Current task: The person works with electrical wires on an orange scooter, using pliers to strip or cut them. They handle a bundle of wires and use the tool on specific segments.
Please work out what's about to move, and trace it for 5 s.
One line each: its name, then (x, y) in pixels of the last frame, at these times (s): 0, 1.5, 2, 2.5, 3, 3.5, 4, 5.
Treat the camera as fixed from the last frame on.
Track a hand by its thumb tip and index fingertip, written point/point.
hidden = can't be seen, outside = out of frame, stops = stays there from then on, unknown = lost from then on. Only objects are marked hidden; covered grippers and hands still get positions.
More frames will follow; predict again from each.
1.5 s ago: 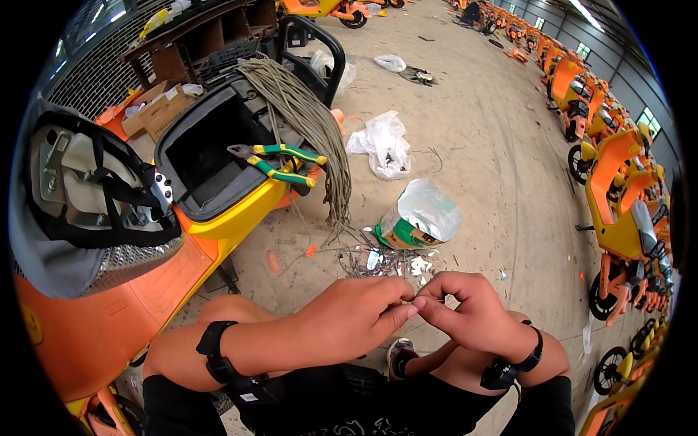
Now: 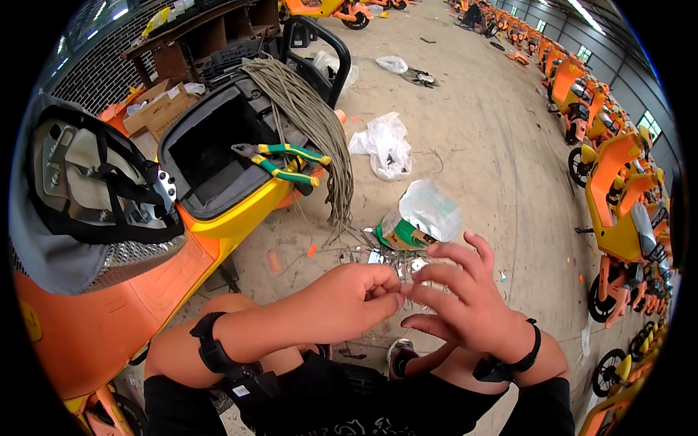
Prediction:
short thin wire piece: (402, 291) (405, 301) (407, 313) (420, 315) (412, 304) (409, 312) (421, 315) (410, 322)
left hand: (400, 304)/(396, 307) (405, 301)/(401, 308) (403, 317)/(398, 321) (400, 329)/(408, 316) (406, 307)/(401, 312) (405, 316)/(399, 321) (401, 333)/(401, 324) (405, 324)/(406, 333)
right hand: (415, 317)/(414, 290) (424, 310)/(414, 299) (420, 319)/(418, 309) (420, 319)/(412, 325) (421, 309)/(423, 298) (424, 317)/(422, 309) (417, 319)/(409, 327) (431, 330)/(422, 321)

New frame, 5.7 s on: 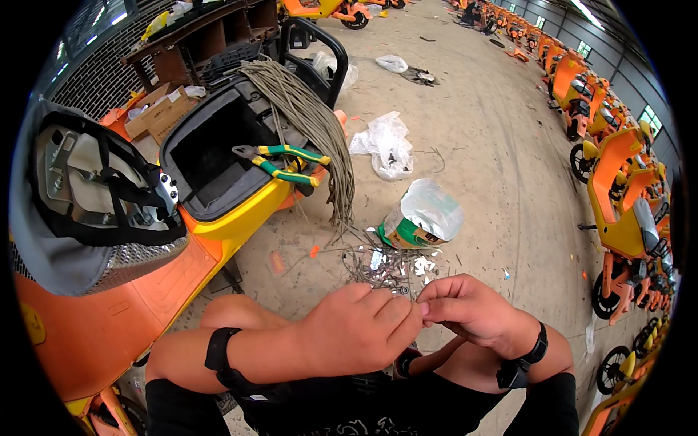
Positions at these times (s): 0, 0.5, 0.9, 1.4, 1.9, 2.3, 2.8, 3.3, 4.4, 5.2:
short thin wire piece: (422, 312) (408, 312) (411, 314) (417, 310) (408, 312) (412, 312) (406, 310) (412, 321) (411, 316) (415, 309)
left hand: (400, 323)/(399, 317) (403, 315)/(398, 322) (407, 320)/(400, 322) (401, 324)/(400, 314) (404, 313)/(400, 324) (406, 322)/(400, 320) (400, 317)/(394, 316) (410, 323)/(405, 332) (407, 317)/(406, 328) (398, 326)/(395, 318)
right hand: (421, 308)/(411, 310) (424, 320)/(421, 304) (419, 319)/(421, 310) (414, 311)/(408, 319) (428, 319)/(419, 307) (419, 319)/(420, 311) (414, 318)/(415, 295) (427, 322)/(423, 312) (437, 324)/(425, 311) (417, 309)/(411, 324)

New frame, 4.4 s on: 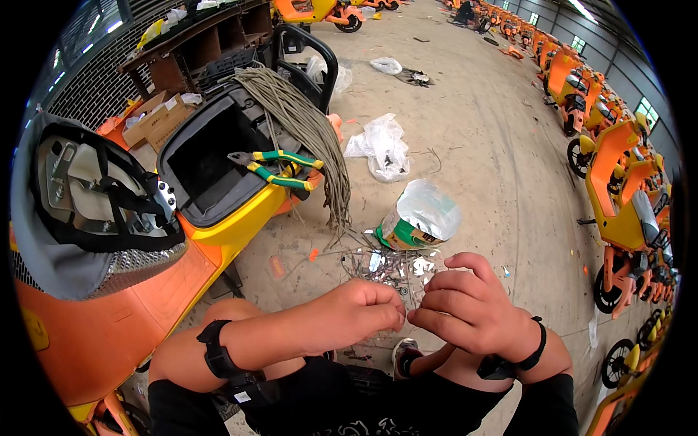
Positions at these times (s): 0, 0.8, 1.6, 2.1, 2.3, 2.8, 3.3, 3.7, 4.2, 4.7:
short thin wire piece: (406, 316) (410, 309) (406, 310) (410, 309) (406, 304) (409, 302) (408, 310) (411, 314) (411, 306) (401, 310)
left hand: (401, 317)/(401, 328) (393, 327)/(390, 318) (397, 316)/(392, 321) (390, 325)/(392, 311) (397, 316)/(391, 305) (405, 313)/(402, 308) (401, 308)/(403, 319) (408, 314)/(405, 323) (398, 322)/(393, 314) (394, 311)/(392, 321)
right hand: (432, 323)/(419, 311) (412, 309)/(407, 324) (420, 312)/(420, 298) (415, 304)/(419, 325) (413, 300)/(414, 307) (414, 310)/(416, 297) (430, 320)/(418, 303) (424, 316)/(423, 302) (411, 304)/(409, 321) (415, 317)/(410, 301)

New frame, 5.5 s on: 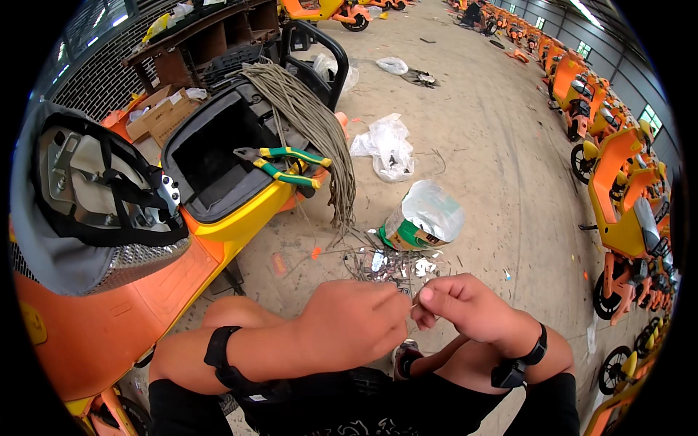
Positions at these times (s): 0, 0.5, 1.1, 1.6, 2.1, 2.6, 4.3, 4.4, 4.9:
left hand: (399, 319)/(394, 312) (402, 314)/(398, 331) (392, 324)/(395, 312) (394, 303)/(390, 311) (400, 313)/(397, 328) (397, 324)/(389, 318) (414, 316)/(409, 319) (414, 317)/(409, 319) (401, 325)/(406, 314)
right hand: (421, 302)/(411, 305) (436, 320)/(421, 306) (420, 297)/(415, 315) (421, 313)/(416, 281) (426, 322)/(426, 308) (425, 301)/(414, 315) (423, 317)/(428, 314) (423, 317)/(428, 314) (423, 307)/(412, 316)

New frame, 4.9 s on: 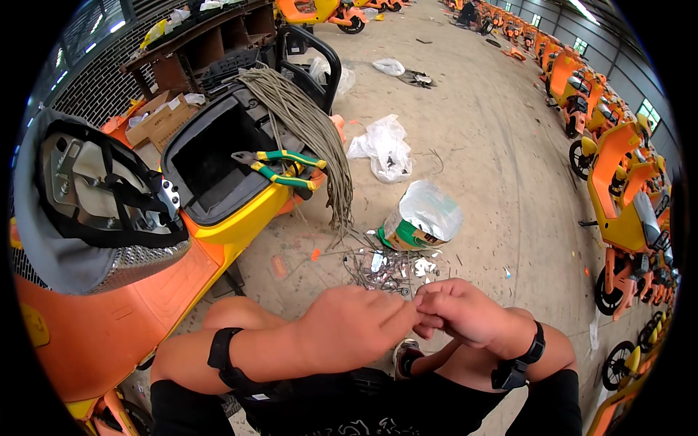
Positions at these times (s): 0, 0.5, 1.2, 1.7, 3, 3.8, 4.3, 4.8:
short thin wire piece: (418, 307) (410, 319) (415, 309) (406, 312) stops
left hand: (395, 322)/(400, 311) (407, 321)/(405, 332) (390, 331)/(391, 319) (401, 315)/(400, 322) (401, 315)/(403, 327) (398, 321)/(394, 320) (395, 315)/(388, 308) (402, 314)/(401, 324)
right hand: (418, 304)/(407, 313) (423, 323)/(415, 307) (418, 300)/(413, 316) (419, 319)/(419, 302) (425, 320)/(425, 300) (417, 316)/(420, 316) (414, 316)/(410, 279) (424, 316)/(418, 302)

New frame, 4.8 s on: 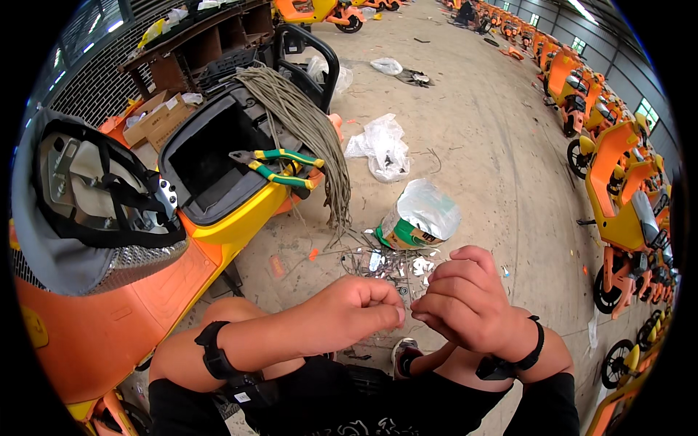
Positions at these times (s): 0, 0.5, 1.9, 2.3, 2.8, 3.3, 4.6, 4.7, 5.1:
left hand: (402, 314)/(401, 323) (396, 321)/(393, 313) (392, 321)/(392, 311) (396, 318)/(393, 313) (399, 318)/(395, 314) (392, 315)/(387, 309) (392, 313)/(386, 309) (394, 313)/(390, 313) (397, 315)/(393, 319)
right hand: (424, 315)/(418, 302) (413, 306)/(408, 320) (413, 302)/(413, 317) (412, 317)/(411, 290) (417, 313)/(424, 308) (415, 300)/(413, 292) (414, 302)/(413, 284) (416, 314)/(413, 292) (419, 313)/(419, 300)

